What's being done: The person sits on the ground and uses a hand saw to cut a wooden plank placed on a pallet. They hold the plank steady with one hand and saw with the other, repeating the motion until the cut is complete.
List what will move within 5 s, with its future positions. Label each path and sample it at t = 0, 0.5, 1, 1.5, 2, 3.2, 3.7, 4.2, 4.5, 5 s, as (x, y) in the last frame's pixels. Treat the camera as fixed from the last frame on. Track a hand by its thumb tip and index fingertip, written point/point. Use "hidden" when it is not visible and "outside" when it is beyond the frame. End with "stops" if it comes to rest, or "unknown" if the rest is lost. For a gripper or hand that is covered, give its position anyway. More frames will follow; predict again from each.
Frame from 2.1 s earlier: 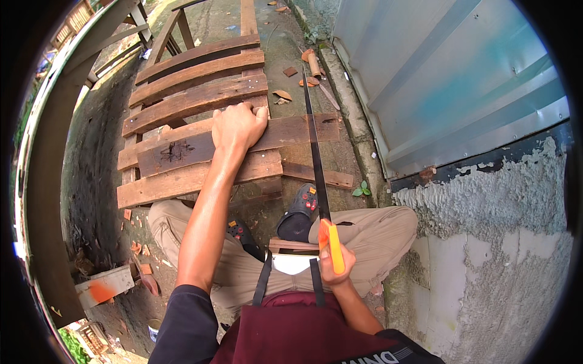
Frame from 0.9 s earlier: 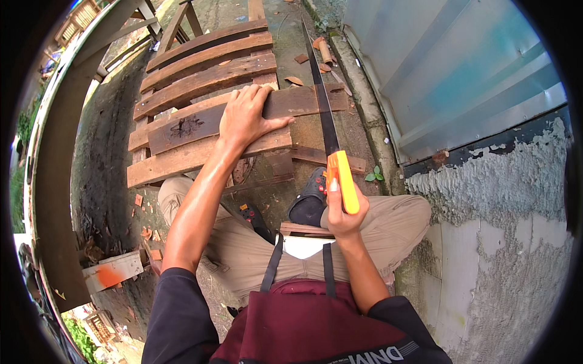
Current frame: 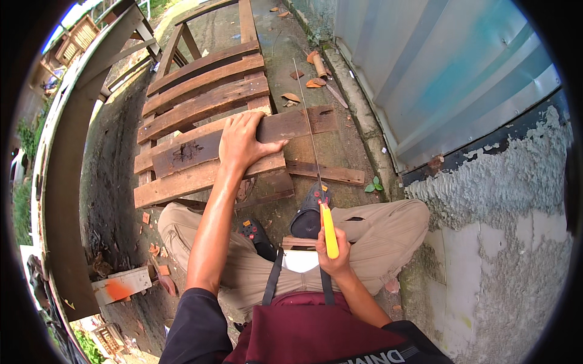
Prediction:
hand saw with yellow-orange handle: (318, 173) (314, 169) (320, 179) (320, 165) (311, 118) (312, 116) (326, 156) (333, 201) (311, 121) (312, 123)
left hand: (282, 142)/(263, 114) (262, 102)/(242, 112) (265, 104)/(249, 111) (267, 102)/(252, 112) (264, 107)/(252, 109) (262, 101)/(250, 109) (262, 106)/(251, 108) stops
right hand: (318, 238)/(328, 223) (319, 240)/(327, 216) (325, 242)/(326, 245) (324, 229)/(326, 233) (318, 187)/(322, 197) (319, 187)/(322, 194) (333, 219)/(332, 221) (340, 254)/(338, 256) (318, 185)/(320, 195) (323, 190)/(325, 198)

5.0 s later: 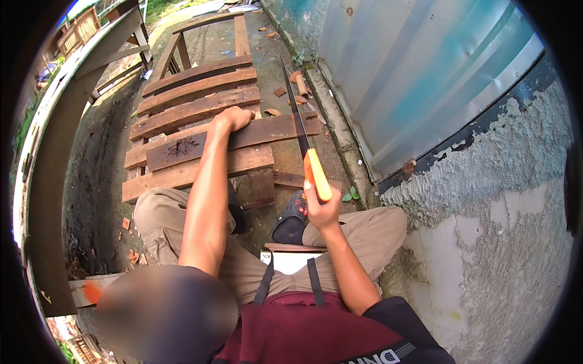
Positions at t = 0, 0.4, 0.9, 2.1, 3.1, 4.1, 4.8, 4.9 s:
hand saw with yellow-orange handle: (300, 127) (316, 205) (310, 186) (311, 193) (300, 118) (320, 215) (315, 201) (305, 147)
right hand: (308, 188)/(309, 196) (321, 251)/(320, 253) (316, 240)/(315, 236) (317, 252)/(318, 257) (305, 185)/(307, 193) (327, 267)/(328, 268) (323, 254)/(325, 258) (316, 209)/(317, 216)

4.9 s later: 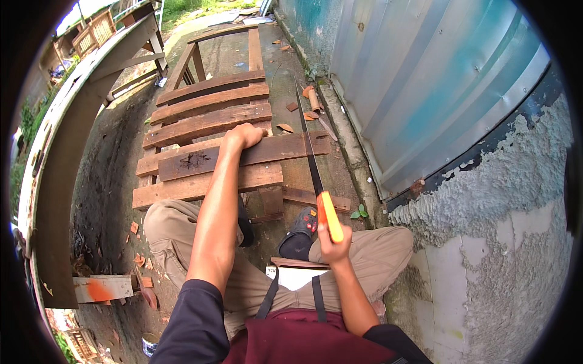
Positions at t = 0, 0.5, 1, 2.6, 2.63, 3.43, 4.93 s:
hand saw with yellow-orange handle: (312, 165) (321, 217) (325, 224) (307, 130) (308, 132) (318, 212) (322, 192)
right hand: (321, 226)/(322, 233) (324, 267)/(325, 269) (327, 273)/(327, 276) (311, 192)/(313, 201) (311, 189)/(313, 198) (323, 270)/(323, 267) (328, 248)/(328, 254)

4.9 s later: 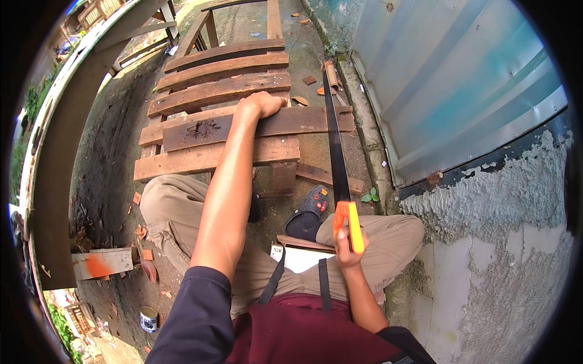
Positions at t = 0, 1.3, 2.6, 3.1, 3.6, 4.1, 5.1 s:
hand saw with yellow-orange handle: (338, 172) (333, 140) (335, 193) (325, 147) (335, 199) (330, 193) (329, 109)
right hand: (339, 233)/(338, 239) (333, 202)/(333, 208) (330, 263)/(341, 249) (315, 206)/(318, 210) (334, 259)/(332, 261) (328, 252)/(328, 254) (327, 169)/(327, 180)

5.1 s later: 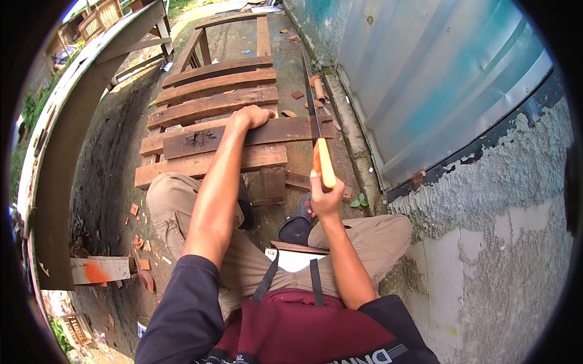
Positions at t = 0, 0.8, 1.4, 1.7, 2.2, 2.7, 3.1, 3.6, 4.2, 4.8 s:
hand saw with yellow-orange handle: (313, 119) (311, 146) (314, 136) (321, 203) (323, 202) (316, 148) (316, 136) (325, 205) stops
right hand: (313, 173)/(314, 184) (310, 200)/(313, 208) (312, 192)/(314, 201) (323, 257)/(323, 256) (321, 258)/(321, 254) (314, 202)/(315, 208) (316, 191)/(316, 201) (328, 263)/(325, 263) (326, 255)/(325, 259) (325, 259)/(326, 261)

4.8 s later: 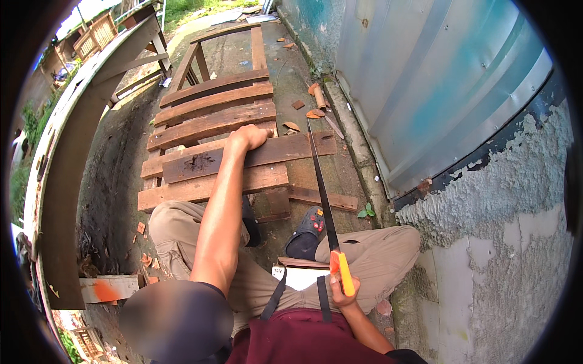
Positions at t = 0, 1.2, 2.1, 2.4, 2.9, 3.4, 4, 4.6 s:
hand saw with yellow-orange handle: (329, 220) (323, 209) (325, 192) (318, 165) (315, 137) (325, 183) (325, 197) (330, 216)
right hand: (332, 275)/(333, 277) (326, 266)/(328, 271) (328, 249)/(330, 255) (318, 229)/(321, 235) (315, 194)/(318, 202) (330, 243)/(329, 250) (332, 253)/(332, 259) (336, 273)/(334, 269)

